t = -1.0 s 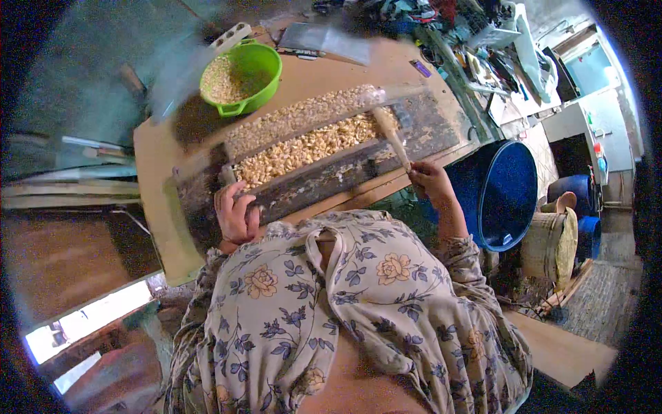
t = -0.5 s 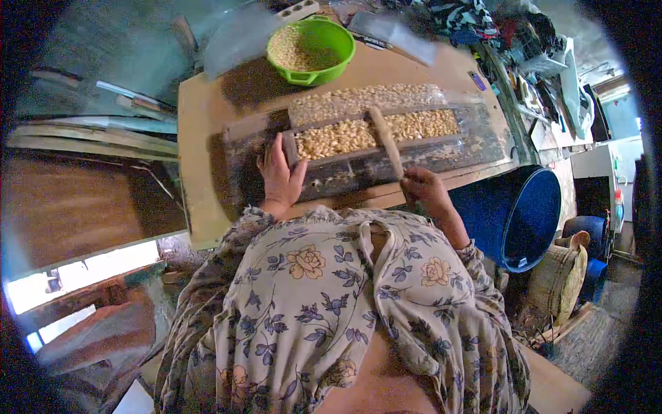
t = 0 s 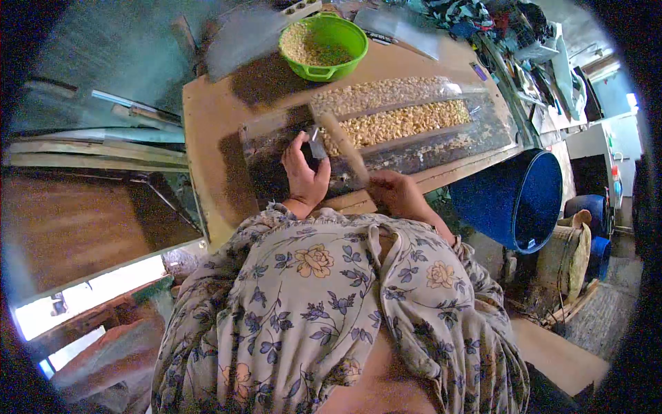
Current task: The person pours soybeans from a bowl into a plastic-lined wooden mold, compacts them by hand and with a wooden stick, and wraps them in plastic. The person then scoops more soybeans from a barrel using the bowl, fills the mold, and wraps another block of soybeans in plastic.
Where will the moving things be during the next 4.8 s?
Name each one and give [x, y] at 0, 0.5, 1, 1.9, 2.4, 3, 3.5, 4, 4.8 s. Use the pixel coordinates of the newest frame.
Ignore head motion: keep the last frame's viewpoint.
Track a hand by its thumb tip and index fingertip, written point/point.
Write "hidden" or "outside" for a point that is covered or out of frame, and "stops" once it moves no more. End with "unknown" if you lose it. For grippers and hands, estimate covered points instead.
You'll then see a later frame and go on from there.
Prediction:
wooden stick: [346, 150] [341, 148] [500, 116] [503, 108] stops
left hand: [326, 159]/[304, 133] [328, 158]/[305, 131] [327, 146]/[298, 128] [352, 148]/[330, 127] [372, 145]/[351, 121] [366, 162]/[357, 127] [351, 159]/[347, 136] [348, 159]/[344, 141] [333, 144]/[331, 140]
right hand: [369, 188]/[369, 187] [360, 183]/[358, 183] [502, 138]/[497, 139] [474, 125]/[465, 103] [467, 126]/[457, 106] [484, 149]/[479, 138] [474, 150]/[471, 147] [491, 113]/[487, 109] [471, 115]/[469, 110]

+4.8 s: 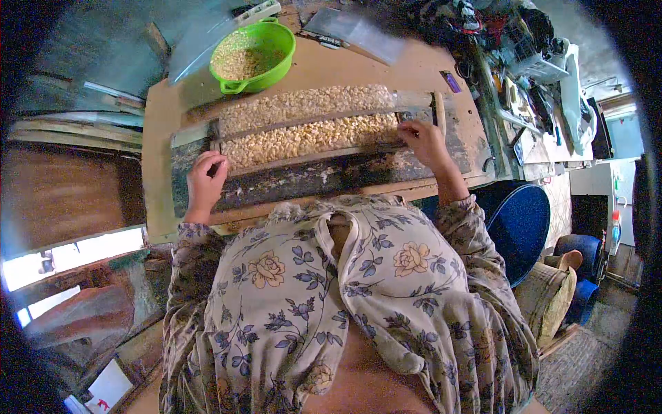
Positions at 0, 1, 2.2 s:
left hand: [223, 163]/[222, 159] [225, 148]/[226, 123] [249, 158]/[256, 151]
right hand: [399, 134]/[401, 128] [395, 117]/[394, 110] [397, 138]/[392, 130]

